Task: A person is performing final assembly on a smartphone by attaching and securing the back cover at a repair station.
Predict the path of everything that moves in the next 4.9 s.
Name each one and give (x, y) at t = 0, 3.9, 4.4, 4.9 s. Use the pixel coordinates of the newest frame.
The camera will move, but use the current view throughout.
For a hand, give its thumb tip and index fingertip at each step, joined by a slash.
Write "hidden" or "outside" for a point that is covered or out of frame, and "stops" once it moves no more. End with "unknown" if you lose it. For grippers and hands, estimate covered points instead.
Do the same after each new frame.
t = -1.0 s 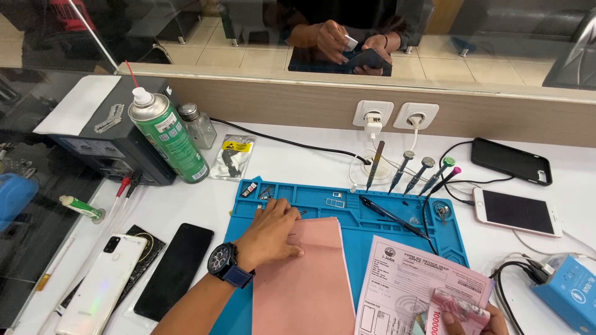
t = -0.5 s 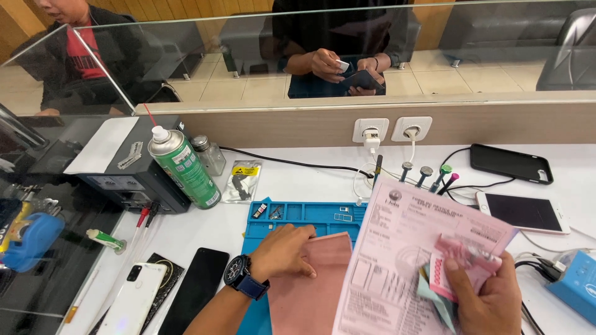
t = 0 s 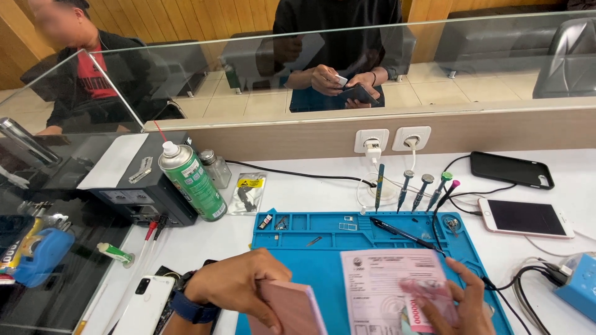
stack of plain pink papers: (291, 310) (579, 188) stops

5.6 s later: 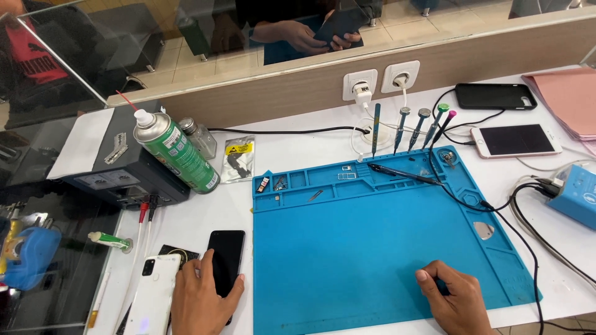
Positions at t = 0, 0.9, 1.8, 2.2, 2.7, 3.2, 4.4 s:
black smartphone: (223, 273) (214, 264) (226, 262) (226, 258) (230, 255) (225, 262) (225, 262)
left hand: (240, 278)/(210, 252) (231, 279)/(195, 249) (248, 269)/(207, 236) (246, 262)/(209, 237) (246, 249)/(209, 248) (196, 284)/(142, 279) (181, 294)/(134, 275)
right hand: (420, 273)/(421, 285) (449, 266)/(429, 265) (458, 269)/(442, 263) (462, 265)/(446, 262) (461, 265)/(446, 262) (446, 279)/(430, 275) (441, 282)/(424, 285)

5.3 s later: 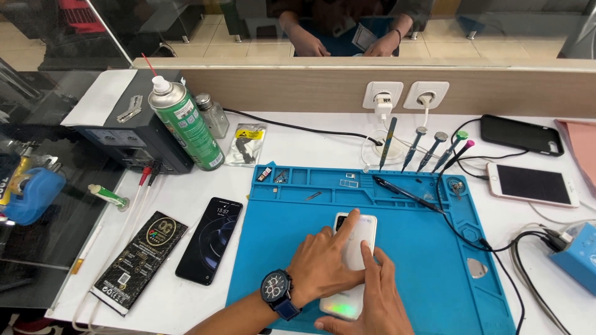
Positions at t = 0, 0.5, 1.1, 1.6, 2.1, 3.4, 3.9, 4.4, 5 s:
white Samsung smartphone: (350, 265) (342, 261) (353, 280) (354, 267) (342, 239) (328, 260) stops
left hand: (374, 264)/(357, 207) (337, 279)/(324, 225) (334, 304)/(335, 249) (336, 292)/(328, 242) (315, 242)/(289, 184) (328, 264)/(337, 250) (328, 265)/(337, 251) (326, 259)/(338, 240) (328, 261)/(338, 242)
right hand: (317, 319)/(363, 243) (340, 311)/(345, 248) (371, 317)/(350, 264) (373, 295)/(366, 251) (336, 252)/(351, 232) (356, 230)/(347, 223) (363, 231)/(347, 227) (353, 229)/(349, 220) (358, 233)/(354, 232)

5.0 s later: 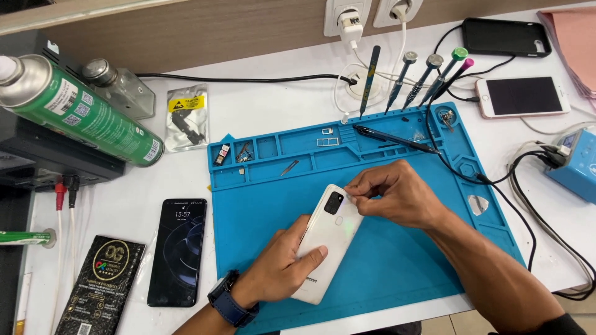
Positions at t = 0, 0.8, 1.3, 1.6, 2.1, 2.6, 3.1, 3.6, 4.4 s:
white Samsung smartphone: (327, 244) (328, 250) (327, 245) (329, 248) (326, 244) (333, 251) (294, 216) (287, 209) (283, 219)
left hand: (327, 248)/(332, 217) (329, 255)/(333, 222) (328, 251)/(329, 215) (328, 251)/(335, 234) (325, 253)/(330, 217) (330, 270)/(337, 230) (256, 214)/(292, 174) (253, 214)/(274, 166) (272, 261)/(266, 191)
right hand: (353, 201)/(348, 201) (357, 196)/(348, 196) (350, 193)/(346, 186) (351, 185)/(347, 179) (353, 202)/(350, 181) (348, 182)/(344, 179) (351, 191)/(341, 191) (336, 209)/(339, 226) (313, 259)/(316, 269)

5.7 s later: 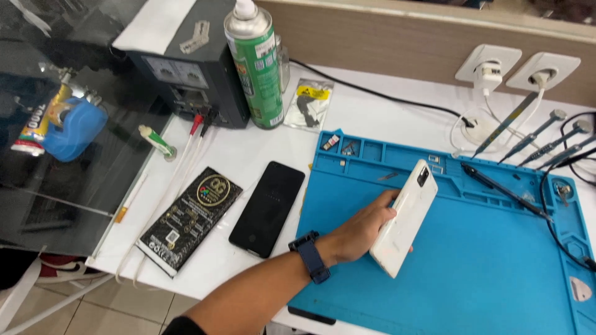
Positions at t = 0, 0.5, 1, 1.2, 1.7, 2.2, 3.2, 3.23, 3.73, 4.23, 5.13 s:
white Samsung smartphone: (404, 219) (405, 215) (415, 220) (417, 225) (426, 243) (424, 242) (422, 242) (422, 242) (419, 244) (417, 241) (436, 250)
left hand: (400, 216)/(422, 199) (399, 203)/(412, 190) (416, 223)/(416, 190) (420, 237)/(417, 185) (430, 258)/(429, 197) (430, 260)/(427, 199) (428, 258)/(426, 200) (428, 259)/(426, 200) (426, 255)/(430, 204) (421, 250)/(425, 199) (445, 279)/(440, 208)

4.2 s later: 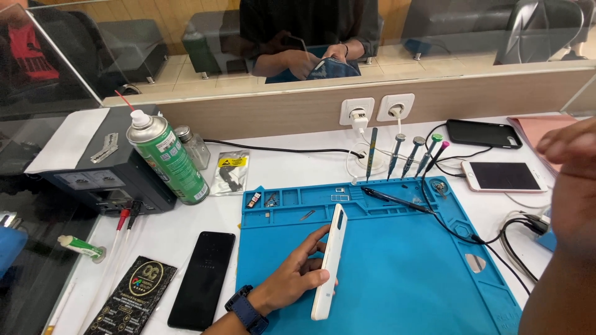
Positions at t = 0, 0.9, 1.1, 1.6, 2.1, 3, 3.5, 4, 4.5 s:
white Samsung smartphone: (330, 262) (343, 265) (343, 268) (343, 267) (344, 268) (349, 270) (338, 263) stops
left hand: (329, 269)/(332, 225) (344, 287)/(341, 229) (345, 290)/(343, 232) (345, 287)/(344, 233) (346, 292)/(344, 234) (361, 292)/(351, 230) (345, 264)/(345, 213) (326, 253)/(343, 221) (328, 251)/(346, 226)
right hand: outside/(563, 150) (357, 224)/(346, 216) (360, 222)/(347, 217) (361, 223)/(349, 219) (361, 222)/(349, 219) (368, 215)/(354, 213) (353, 227)/(349, 208) (364, 227)/(359, 216) (362, 231)/(361, 224)

